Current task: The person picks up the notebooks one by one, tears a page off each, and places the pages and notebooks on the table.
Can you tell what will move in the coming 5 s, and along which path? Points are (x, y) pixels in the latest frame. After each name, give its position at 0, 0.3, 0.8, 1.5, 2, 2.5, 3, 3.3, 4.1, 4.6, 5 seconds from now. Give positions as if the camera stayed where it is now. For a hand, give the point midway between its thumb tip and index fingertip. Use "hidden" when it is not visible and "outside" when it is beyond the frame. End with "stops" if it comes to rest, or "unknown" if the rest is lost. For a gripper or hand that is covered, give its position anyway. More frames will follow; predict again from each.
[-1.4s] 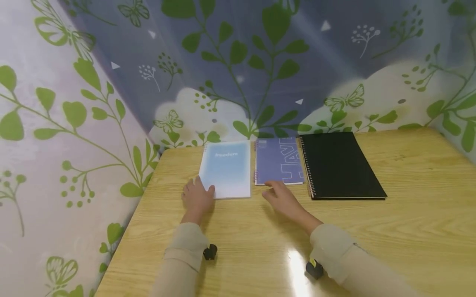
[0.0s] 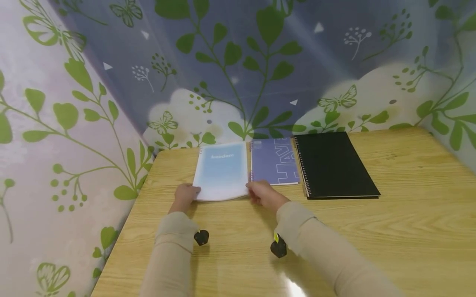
light blue spiral notebook: (222, 171) (222, 171) (217, 178) (215, 209) (216, 211) (217, 210) (216, 209) (216, 209) (216, 210) (212, 211) (212, 212)
left hand: (198, 186) (198, 186) (191, 193) (185, 225) (185, 228) (199, 216) (220, 233) (218, 233) (193, 223) (136, 216) (124, 232)
right hand: (246, 186) (246, 189) (247, 201) (242, 238) (247, 235) (245, 232) (242, 223) (243, 225) (245, 225) (246, 230) (247, 232)

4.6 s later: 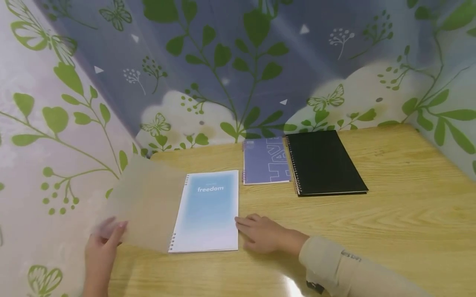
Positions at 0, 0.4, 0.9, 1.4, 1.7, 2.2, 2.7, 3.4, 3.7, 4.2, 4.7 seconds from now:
light blue spiral notebook: (205, 210) (205, 211) (205, 211) (208, 209) (207, 209) (207, 210) (207, 210) (206, 211) (196, 210) (183, 209) (179, 212)
left hand: (129, 217) (118, 234) (128, 237) (204, 228) (219, 235) (220, 235) (209, 229) (184, 217) (156, 215) (127, 223) (123, 235)

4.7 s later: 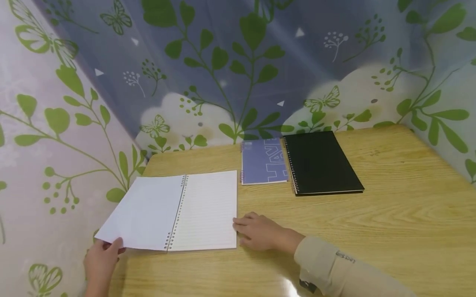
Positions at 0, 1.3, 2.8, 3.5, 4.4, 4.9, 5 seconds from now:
left hand: (123, 235) (140, 221) (178, 207) (179, 203) (181, 191) stops
right hand: (236, 228) (236, 226) (231, 185) (230, 179) (230, 192) stops

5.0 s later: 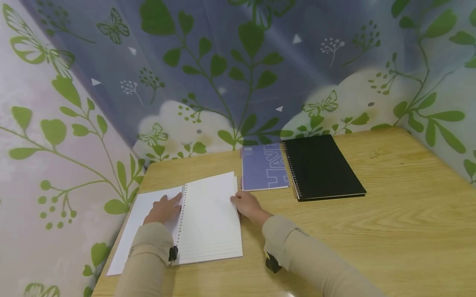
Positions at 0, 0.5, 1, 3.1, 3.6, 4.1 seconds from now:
right hand: (234, 198) (234, 200) (234, 201) (234, 236) (238, 236) (238, 236)

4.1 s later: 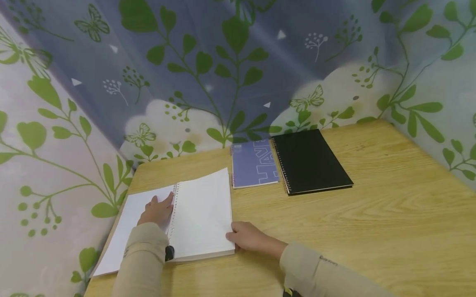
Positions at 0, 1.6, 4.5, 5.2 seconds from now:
white lined notebook page: (202, 215) (228, 205) (379, 151) (379, 151)
left hand: (174, 195) (126, 237) (96, 234) (137, 221)
right hand: (230, 233) (264, 208) (399, 157) (273, 195)

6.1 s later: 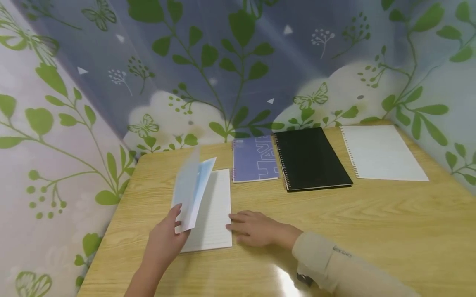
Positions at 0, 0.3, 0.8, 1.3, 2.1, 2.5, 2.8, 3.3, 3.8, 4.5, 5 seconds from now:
left hand: (189, 212) (202, 219) (210, 228) (218, 231) (215, 229) (214, 230) (219, 199) (230, 165) (235, 166) (238, 170) (239, 163)
right hand: (232, 227) (233, 227) (233, 227) (234, 225) (231, 222) (249, 205) (278, 178) (270, 164) (267, 165) (272, 166) (272, 163)

